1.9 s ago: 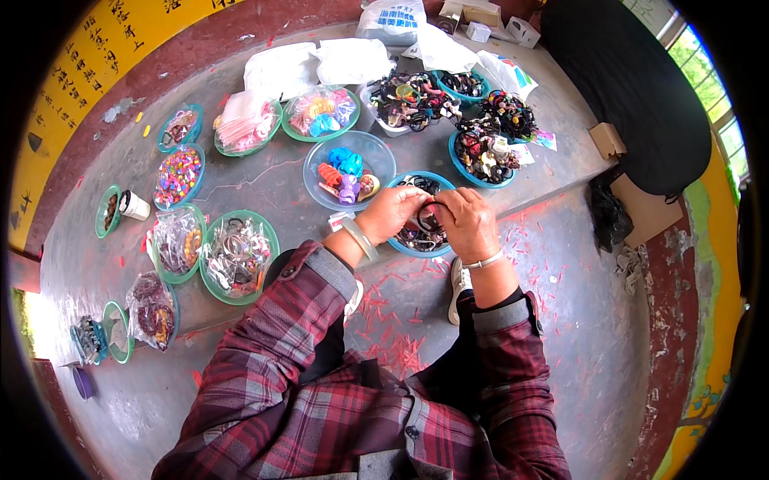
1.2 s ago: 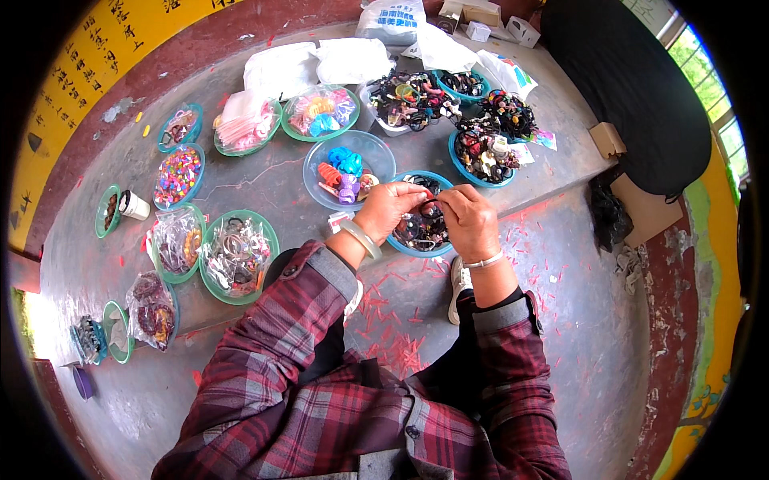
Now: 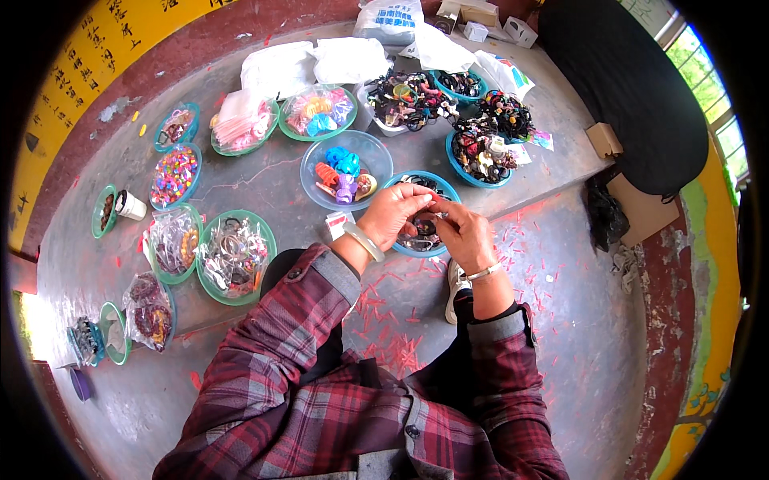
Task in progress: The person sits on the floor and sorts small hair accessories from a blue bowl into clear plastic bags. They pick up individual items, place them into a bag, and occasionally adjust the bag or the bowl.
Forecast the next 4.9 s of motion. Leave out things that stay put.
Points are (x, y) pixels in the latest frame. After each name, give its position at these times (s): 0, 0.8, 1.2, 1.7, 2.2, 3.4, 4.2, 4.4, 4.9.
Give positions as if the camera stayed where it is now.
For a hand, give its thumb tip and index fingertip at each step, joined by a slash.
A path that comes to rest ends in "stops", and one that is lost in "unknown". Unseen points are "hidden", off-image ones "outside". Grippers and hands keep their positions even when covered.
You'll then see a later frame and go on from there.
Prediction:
left hand: (426, 196)/(435, 196) (414, 182)/(423, 182) (424, 199)/(428, 197) (418, 195)/(425, 195) (415, 191)/(424, 188) (428, 211)/(434, 208) (431, 220)/(435, 217) stops
right hand: (441, 220)/(438, 206) (438, 209)/(437, 208) (444, 205)/(442, 206) (445, 206)/(444, 207) (445, 208)/(441, 208) (439, 212)/(440, 208) (437, 219)/(440, 220) stops

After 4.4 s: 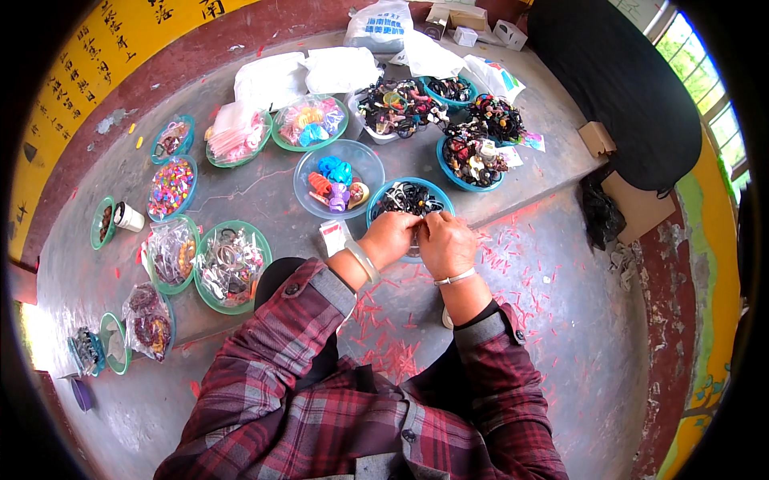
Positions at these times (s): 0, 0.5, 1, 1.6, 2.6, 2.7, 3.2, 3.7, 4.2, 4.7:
thin red peel-off strip: hidden hidden hidden hidden (430, 214) (435, 212) (472, 213) (521, 292) hidden hidden
left hand: (421, 228)/(426, 225) (422, 227)/(427, 221) (421, 223)/(428, 218) (420, 226)/(428, 220) (422, 218)/(429, 217) (422, 215)/(429, 216) (410, 204)/(420, 208) (410, 209)/(418, 210) (419, 211)/(427, 213) (419, 215)/(429, 217)
right hand: (426, 226)/(430, 226) (428, 224)/(432, 228) (433, 216)/(433, 215) (429, 222)/(434, 224) (438, 216)/(435, 215) (440, 214)/(437, 212) (496, 211)/(492, 209) (532, 293)/(535, 293) (549, 350)/(557, 343) (516, 265)/(517, 249)

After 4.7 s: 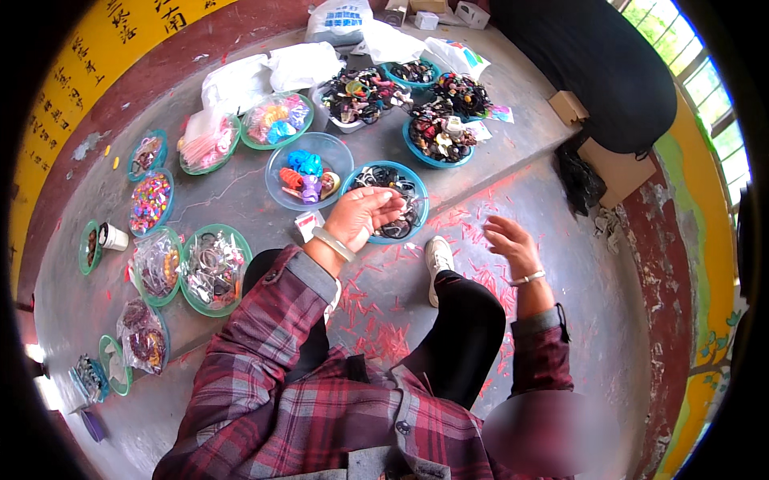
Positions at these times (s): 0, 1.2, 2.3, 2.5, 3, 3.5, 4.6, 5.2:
small clear plastic bag with red strip: (398, 215) (405, 218) (401, 224) (402, 223) (401, 226) (402, 225) (383, 303) (332, 321)
black hair tie with charm: (394, 224) (401, 226) (401, 237) (401, 237) (400, 237) (400, 236) (379, 315) (332, 328)
left hand: (385, 193)/(396, 194) (393, 203)/(398, 200) (389, 202)/(397, 201) (387, 202)/(397, 200) (382, 200)/(392, 196) (390, 201)/(395, 201) (377, 291)/(385, 289) (311, 308)/(324, 301)
right hand: (491, 234)/(491, 218) (421, 206)/(419, 206) (418, 209)/(416, 204) (418, 209)/(415, 201) (421, 211)/(417, 208) (422, 210)/(416, 209) (399, 296)/(400, 294) (355, 302)/(359, 298)

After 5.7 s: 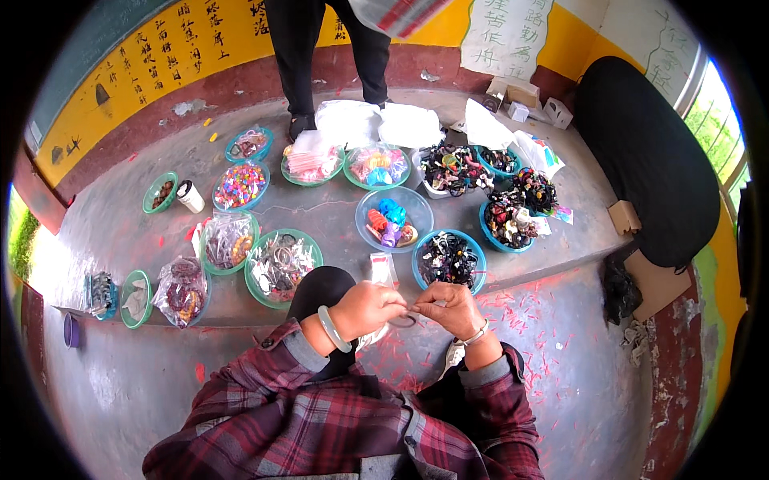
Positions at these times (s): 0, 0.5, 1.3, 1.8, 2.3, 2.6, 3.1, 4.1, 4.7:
small clear plastic bag with red strip: (404, 316) (420, 310) (430, 289) (436, 289) (428, 288) (431, 284) (394, 264) (261, 277) hidden
black hair tie with charm: (401, 319) (416, 319) (428, 297) (433, 300) (425, 296) (430, 292) (389, 274) hidden hidden
left hand: (403, 313)/(403, 309) (417, 295)/(420, 297) (423, 273)/(427, 278) (428, 271)/(433, 273) (427, 273)/(429, 278) (422, 272)/(426, 276) (395, 244)/(403, 249) (251, 268)/(249, 266) (361, 214)/(362, 214)
right hand: (418, 309)/(419, 307) (440, 297)/(446, 299) (441, 278)/(439, 278) (448, 276)/(445, 275) (440, 277)/(438, 278) (444, 275)/(443, 276) (474, 260)/(470, 263) (454, 268)/(452, 275) (510, 252)/(498, 263)

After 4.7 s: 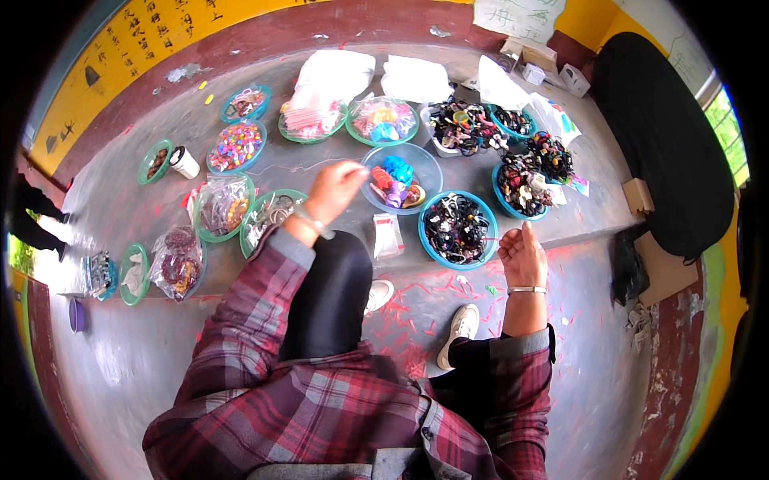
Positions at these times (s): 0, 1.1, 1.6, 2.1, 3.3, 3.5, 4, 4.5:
stack of clear bags with red strips: (387, 236) (387, 236) (393, 231) (392, 233) (466, 219) (459, 220) (464, 215) (472, 241)
left hand: (364, 173)/(365, 173) (420, 217)/(415, 216) (377, 237)/(365, 234) (377, 238)/(369, 233) (444, 223)/(454, 219) (440, 221)/(449, 219) (440, 220)/(449, 214) (454, 238)/(464, 234)
right hand: (529, 224)/(515, 235) (525, 230)/(512, 240) (530, 238)/(517, 249) (513, 236)/(500, 248) (458, 243)/(456, 245) (457, 244)/(456, 245) (471, 238)/(466, 239) (471, 238)/(472, 240)

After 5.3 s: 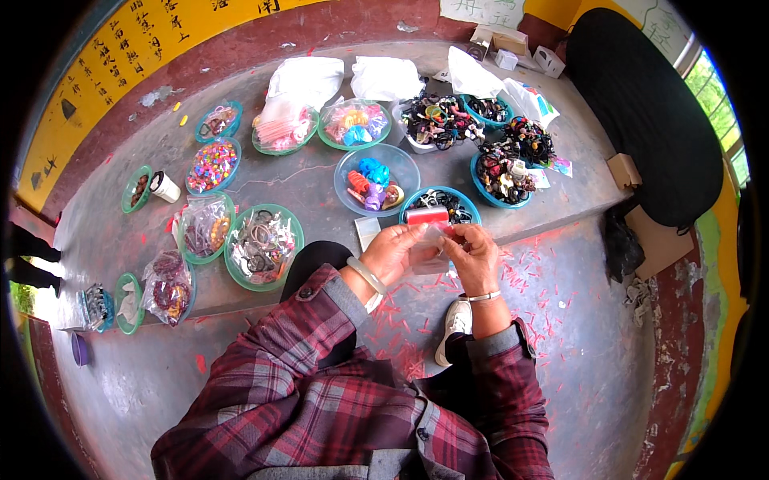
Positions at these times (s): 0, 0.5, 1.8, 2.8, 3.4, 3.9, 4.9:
stack of clear bags with red strips: (428, 239) (427, 244) (409, 249) (371, 255) (361, 234) stops
small clear plastic bag with red strip: hidden hidden (449, 230) (465, 221) (443, 231) (437, 242) (440, 221)
left hand: (421, 225)/(437, 226) (422, 226)/(439, 235) (409, 228)/(422, 229) (367, 239)/(369, 238) (379, 206)/(382, 209) (431, 235)/(434, 231) (434, 228)/(439, 226)
right hand: (446, 240)/(450, 234) (449, 242)/(450, 237) (472, 224)/(464, 223) (493, 220)/(484, 221) (465, 228)/(462, 229) (444, 243)/(444, 241) (449, 238)/(446, 237)

